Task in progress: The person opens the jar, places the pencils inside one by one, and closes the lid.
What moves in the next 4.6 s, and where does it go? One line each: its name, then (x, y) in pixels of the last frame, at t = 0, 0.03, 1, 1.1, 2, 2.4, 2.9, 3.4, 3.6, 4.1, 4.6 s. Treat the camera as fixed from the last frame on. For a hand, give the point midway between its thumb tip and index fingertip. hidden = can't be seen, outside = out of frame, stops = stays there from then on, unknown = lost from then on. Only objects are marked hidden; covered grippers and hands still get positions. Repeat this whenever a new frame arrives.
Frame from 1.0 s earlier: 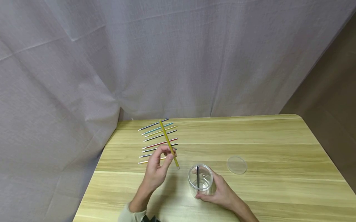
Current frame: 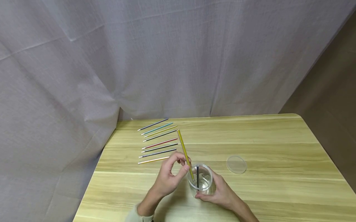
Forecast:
olive-yellow pencil: (186, 155) (187, 156) (196, 181) stops
left hand: (195, 163) (195, 164) (199, 163) (199, 164) (196, 163) (186, 158) (174, 152) (167, 155) (166, 156) (165, 158) (164, 158)

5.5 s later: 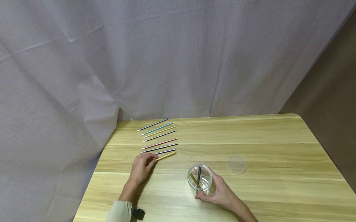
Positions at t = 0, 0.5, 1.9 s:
bright yellow pencil: (159, 158) (159, 155) (166, 146)
left hand: (164, 158) (164, 155) (173, 148)

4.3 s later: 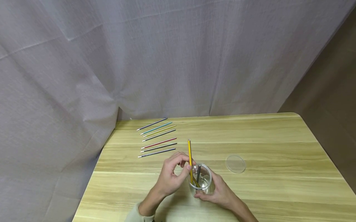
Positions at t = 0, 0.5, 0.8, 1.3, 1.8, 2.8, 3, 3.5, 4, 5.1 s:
bright yellow pencil: (191, 162) (193, 165) (194, 174) (195, 180) (195, 179) stops
left hand: (199, 164) (200, 166) (201, 166) (199, 165) (200, 166) (199, 163) (195, 160) (184, 154) (175, 150) (162, 152)

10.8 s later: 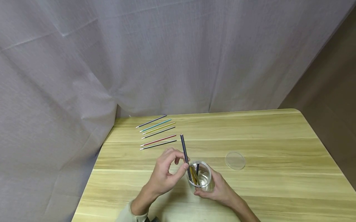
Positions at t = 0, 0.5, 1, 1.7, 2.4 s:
dark blue pencil: (186, 158) (189, 164) (192, 175) stops
left hand: (194, 162) (196, 167) (199, 168) (190, 154) (174, 144)

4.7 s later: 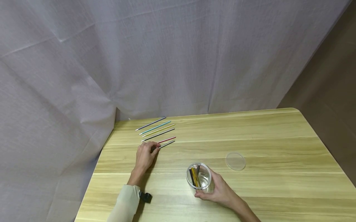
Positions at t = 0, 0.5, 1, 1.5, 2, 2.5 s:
dark green pencil: (160, 147) (160, 147) (161, 146) (164, 144) (166, 141) (169, 143)
left hand: (166, 147) (166, 147) (166, 146) (169, 144) (173, 141) (176, 142)

